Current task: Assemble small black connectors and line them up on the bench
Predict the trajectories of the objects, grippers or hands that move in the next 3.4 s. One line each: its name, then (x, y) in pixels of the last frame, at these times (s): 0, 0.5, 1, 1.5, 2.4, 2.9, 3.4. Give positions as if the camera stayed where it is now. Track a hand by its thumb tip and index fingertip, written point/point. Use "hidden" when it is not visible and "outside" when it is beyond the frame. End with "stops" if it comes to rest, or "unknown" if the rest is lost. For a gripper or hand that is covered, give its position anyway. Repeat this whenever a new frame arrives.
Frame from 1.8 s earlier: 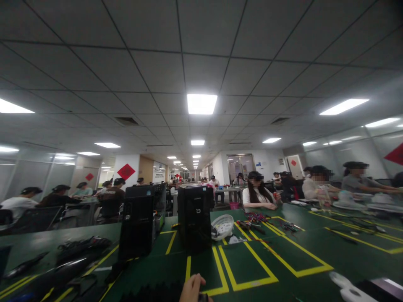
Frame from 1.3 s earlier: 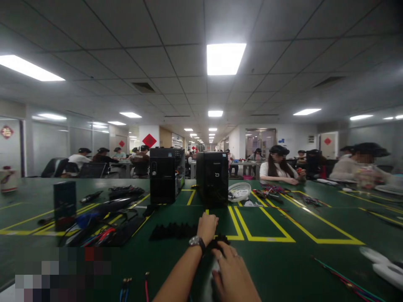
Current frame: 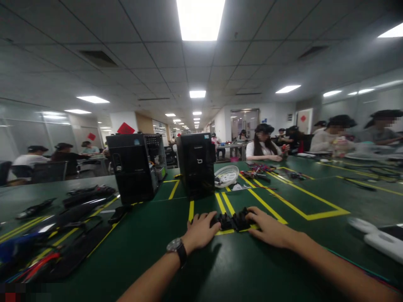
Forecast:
row of black connectors: (232, 221) (282, 221) stops
small black connector: hidden hidden (243, 222) (243, 222) (205, 243) (197, 247) (206, 253)
black wire with terminal: hidden hidden (308, 239) (330, 205) (213, 244) (208, 254) (212, 256)
left hand: (220, 223)/(217, 213) (270, 217)/(265, 204) unknown
right hand: (251, 232)/(246, 223) (314, 222)/(314, 226) (320, 244)/(316, 245) (331, 209)/(321, 204) (211, 247)/(216, 258) (205, 259)/(212, 269) (209, 259)/(217, 261)

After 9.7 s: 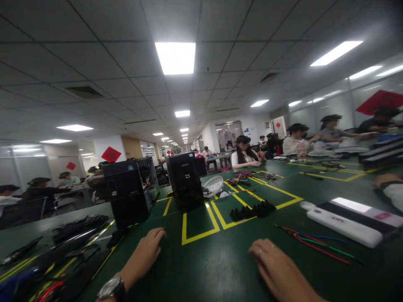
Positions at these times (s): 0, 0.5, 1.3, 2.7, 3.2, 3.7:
small black connector: (155, 251) (144, 255) stops
small black connector: (236, 216) (246, 213) (241, 260) (243, 275) (234, 265) (219, 257)
green wire with terminal: (324, 245) (324, 245) (284, 249) hidden hidden (227, 253)
left hand: (158, 246)/(168, 239) (246, 216)/(239, 208) (247, 273)/(249, 250) (239, 262)/(242, 264) (237, 279)/(228, 258) (233, 273)/(227, 249)
right hand: (261, 259)/(249, 255) (318, 240)/(309, 233) (289, 249)/(285, 253) unknown

